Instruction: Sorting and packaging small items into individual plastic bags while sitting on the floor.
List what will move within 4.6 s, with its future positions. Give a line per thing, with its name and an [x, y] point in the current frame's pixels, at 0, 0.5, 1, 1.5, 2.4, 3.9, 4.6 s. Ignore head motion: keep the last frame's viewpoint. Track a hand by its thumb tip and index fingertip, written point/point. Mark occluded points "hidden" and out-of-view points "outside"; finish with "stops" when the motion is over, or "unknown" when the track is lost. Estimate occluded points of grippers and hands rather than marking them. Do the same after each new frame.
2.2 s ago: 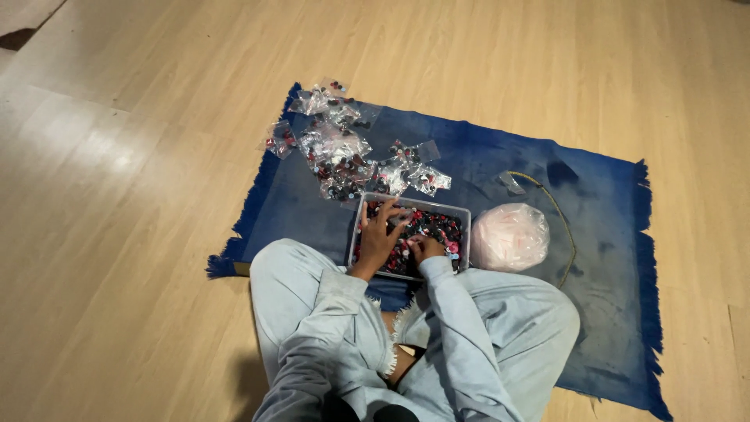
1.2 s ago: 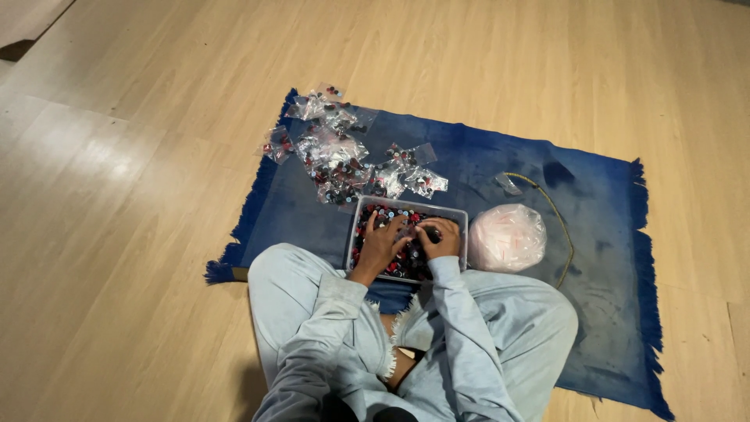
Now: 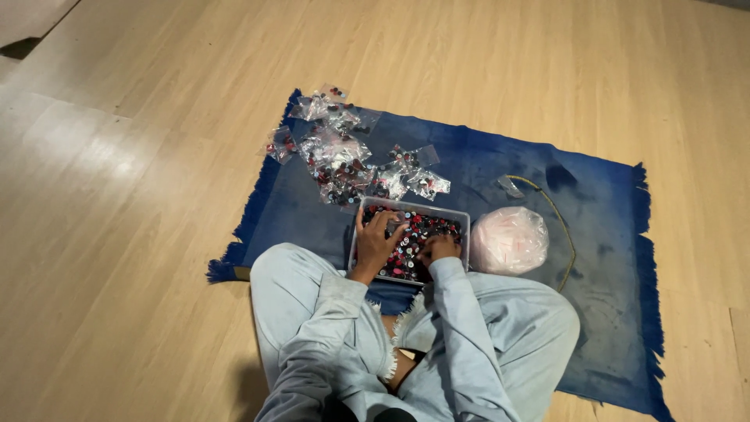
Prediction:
small clear plastic bag: [395, 223] [397, 223] [405, 234] [397, 226] stops
left hand: [409, 227]/[397, 222] [408, 228]/[399, 213] [410, 243]/[406, 225] [408, 228]/[398, 215] stops
right hand: [419, 258]/[422, 252] [421, 252]/[422, 248] [418, 232]/[420, 231] [409, 250]/[422, 234] [414, 252]/[422, 250] [388, 270]/[390, 262] [424, 241]/[425, 243]

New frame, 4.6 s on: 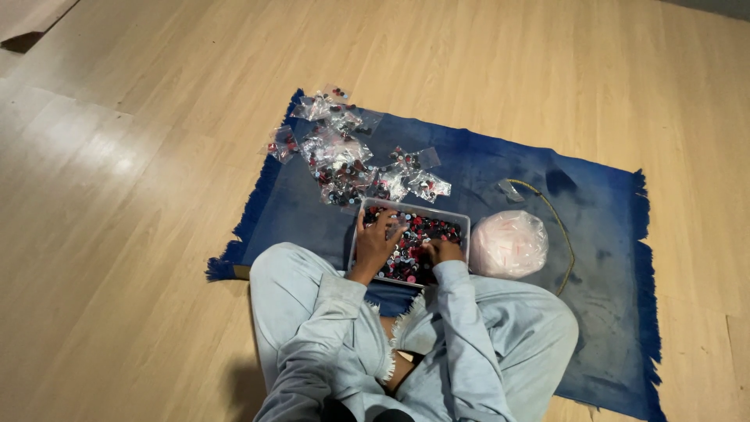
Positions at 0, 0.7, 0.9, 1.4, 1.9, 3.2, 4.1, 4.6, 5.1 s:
small clear plastic bag: [395, 226] [408, 238] [409, 239] [395, 226] [395, 226] [396, 229] [397, 230] [405, 235] [398, 232]
left hand: [406, 228]/[396, 216] [408, 250]/[411, 216] [410, 247]/[410, 216] [405, 227]/[398, 215] [403, 226]/[397, 215] [405, 234]/[400, 216] [404, 232]/[396, 212] [405, 242]/[404, 218] [407, 237]/[404, 223]
right hand: [424, 243]/[425, 245] [411, 234]/[415, 217] [417, 229]/[418, 215] [381, 268]/[384, 247] [414, 262]/[415, 254] [433, 246]/[442, 243] [418, 243]/[422, 238] [415, 229]/[418, 222] [431, 268]/[437, 263]

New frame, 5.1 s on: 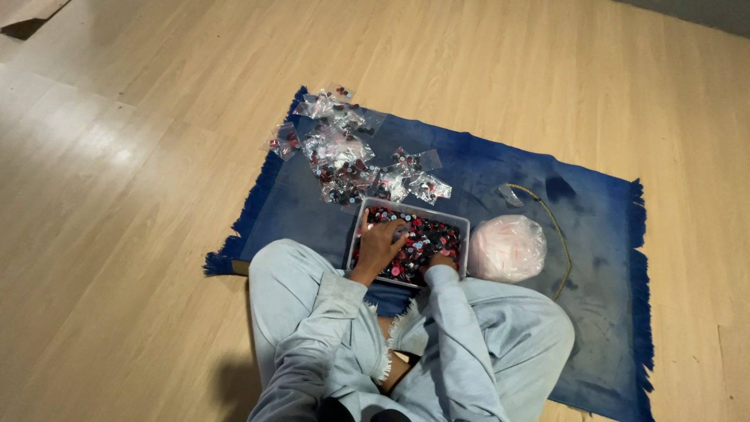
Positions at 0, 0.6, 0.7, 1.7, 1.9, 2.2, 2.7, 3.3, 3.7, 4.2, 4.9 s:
small clear plastic bag: [398, 232] [402, 233] [403, 233] [399, 236] [401, 237] [411, 240] [400, 235] [397, 232] [398, 234] stops
left hand: [407, 237]/[404, 223] [408, 238]/[403, 217] [407, 238]/[402, 217] [408, 240]/[403, 236] [409, 241]/[403, 238] [414, 250]/[408, 238] [406, 235]/[402, 228] [405, 232]/[400, 228] [409, 239]/[401, 229] [408, 243]/[402, 219] [409, 243]/[405, 219]
right hand: [429, 269]/[435, 264] [419, 239]/[421, 237] [419, 235]/[421, 233] [421, 268]/[423, 266] [418, 259]/[417, 258] [418, 231]/[421, 228] [407, 239]/[412, 232] [407, 268]/[409, 262] [414, 253]/[422, 254] [425, 234]/[434, 237] [426, 263]/[436, 262]

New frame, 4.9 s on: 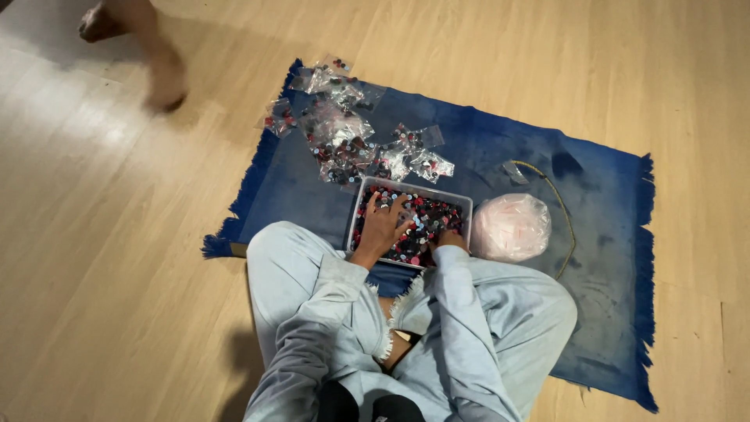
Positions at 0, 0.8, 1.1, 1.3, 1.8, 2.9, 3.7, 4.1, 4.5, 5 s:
left hand: [411, 222]/[407, 198] [413, 223]/[409, 194] [412, 228]/[411, 197] [412, 223]/[412, 195] [414, 218]/[407, 192] [416, 227]/[411, 194] [406, 207]/[394, 183] [406, 210]/[399, 197] [411, 224]/[408, 208] [416, 230]/[413, 203]
right hand: [429, 241]/[439, 241] [429, 213]/[431, 208] [415, 213]/[422, 196] [406, 222]/[421, 193] [417, 248]/[429, 245] [432, 208]/[433, 205] [395, 229]/[404, 222] [399, 254]/[402, 245] [419, 233]/[421, 226] [423, 214]/[439, 198]

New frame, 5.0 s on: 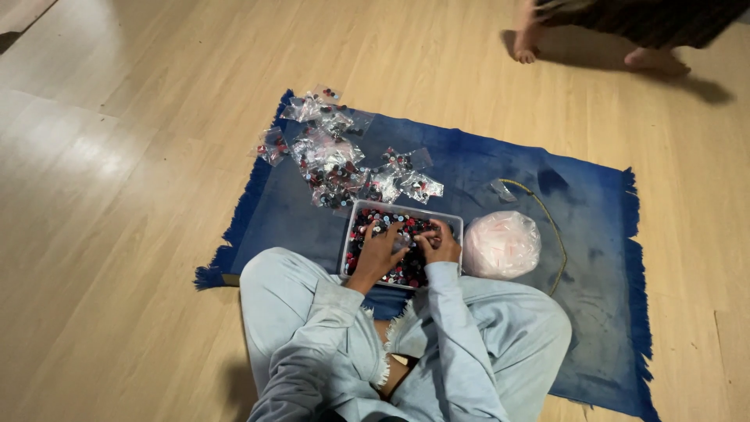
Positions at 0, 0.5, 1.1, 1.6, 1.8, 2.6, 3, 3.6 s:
left hand: [408, 251]/[404, 225] [405, 254]/[401, 219] [401, 242]/[390, 212] [406, 252]/[401, 218] [407, 241]/[402, 231] [406, 242]/[395, 230] [407, 251]/[402, 231] [400, 239]/[392, 215]
right hand: [415, 234]/[429, 218] [412, 226]/[418, 223] [412, 252]/[412, 250] [407, 239]/[409, 232] [421, 246]/[428, 244] [418, 242]/[421, 238] [405, 235]/[407, 232] [393, 263]/[389, 246]

